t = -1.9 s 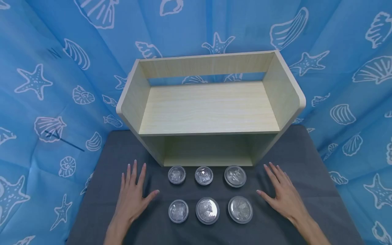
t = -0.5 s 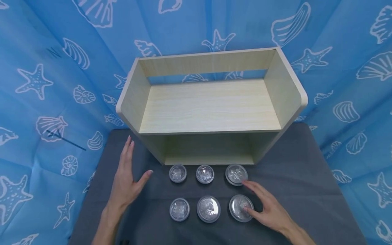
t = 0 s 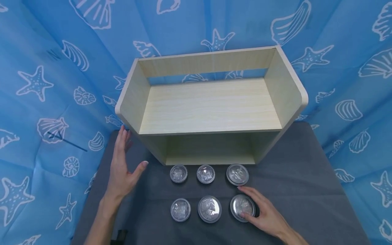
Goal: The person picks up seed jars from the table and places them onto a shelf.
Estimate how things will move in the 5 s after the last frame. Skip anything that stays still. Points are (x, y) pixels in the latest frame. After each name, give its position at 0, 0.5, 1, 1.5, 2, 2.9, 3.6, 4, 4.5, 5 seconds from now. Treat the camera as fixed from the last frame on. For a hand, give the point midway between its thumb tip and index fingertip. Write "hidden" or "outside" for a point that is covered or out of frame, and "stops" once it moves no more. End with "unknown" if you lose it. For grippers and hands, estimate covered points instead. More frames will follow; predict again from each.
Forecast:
large clear lidded seed jar: (243, 208) (243, 208) (242, 207) (244, 201) (243, 193) (233, 176) (225, 157) (217, 145) (203, 128) (188, 117)
left hand: (140, 146) (130, 132) (128, 126) (126, 114) (125, 106) (123, 95) (125, 93) stops
right hand: (243, 201) (242, 207) (242, 207) (244, 201) (243, 193) (233, 176) (224, 157) (216, 146) (202, 128) (188, 115)

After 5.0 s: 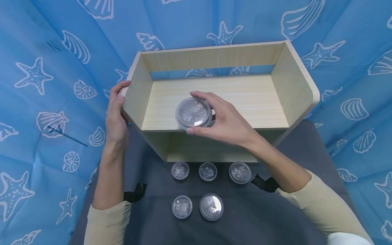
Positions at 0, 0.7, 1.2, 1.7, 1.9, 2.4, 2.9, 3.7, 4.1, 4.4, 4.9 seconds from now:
large clear lidded seed jar: (194, 114) (177, 105) (165, 104) (160, 104) stops
right hand: (193, 112) (176, 102) (163, 100) (161, 99) (160, 99) (161, 99) (174, 100) (203, 115) (215, 126) (223, 138) (232, 155)

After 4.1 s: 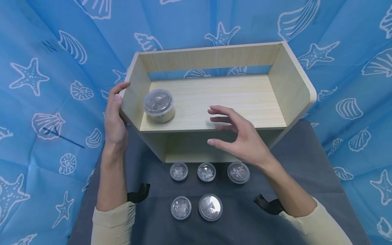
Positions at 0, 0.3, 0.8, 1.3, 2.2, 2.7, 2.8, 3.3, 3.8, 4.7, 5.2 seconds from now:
large clear lidded seed jar: (238, 172) (238, 172) (238, 172) (238, 172) (238, 172) (238, 172) (238, 172) (240, 172) (240, 171) (243, 168) (243, 165)
right hand: (214, 126) (222, 138) (231, 155) (237, 161) (243, 168) (243, 171) (244, 171) (242, 174) (242, 173) (244, 170) (243, 166)

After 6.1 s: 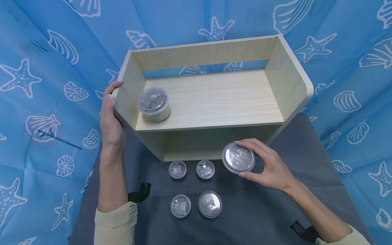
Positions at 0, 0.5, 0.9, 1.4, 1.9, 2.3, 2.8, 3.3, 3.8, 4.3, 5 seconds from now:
large clear lidded seed jar: (238, 158) (236, 150) (233, 143) (231, 128) (223, 114) (214, 107) (205, 103) (202, 99) stops
right hand: (242, 159) (238, 151) (236, 143) (234, 128) (226, 112) (217, 104) (208, 99) (205, 95) (204, 93) (204, 94) (221, 101)

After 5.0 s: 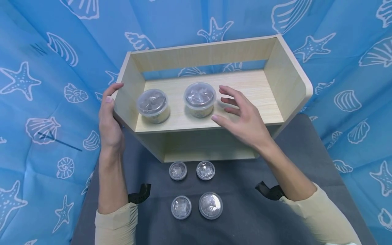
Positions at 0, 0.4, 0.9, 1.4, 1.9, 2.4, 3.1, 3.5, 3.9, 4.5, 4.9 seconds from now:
right hand: (220, 102) (226, 115) (232, 139) (228, 158) (216, 175) (212, 188) (212, 200) (212, 204) (212, 206) stops

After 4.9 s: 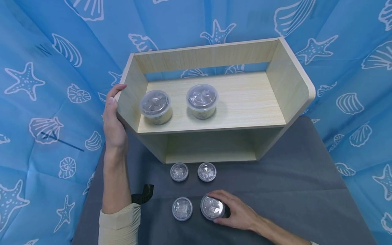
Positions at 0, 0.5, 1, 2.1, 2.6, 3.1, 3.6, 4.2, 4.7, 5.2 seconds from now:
large clear lidded seed jar: (213, 206) (216, 201) (218, 196) (230, 179) (237, 169) (245, 159) (253, 142) (255, 116) (251, 102) (249, 97)
right hand: (215, 208) (218, 203) (221, 198) (233, 180) (240, 171) (249, 160) (258, 141) (264, 113) (261, 98) (258, 91)

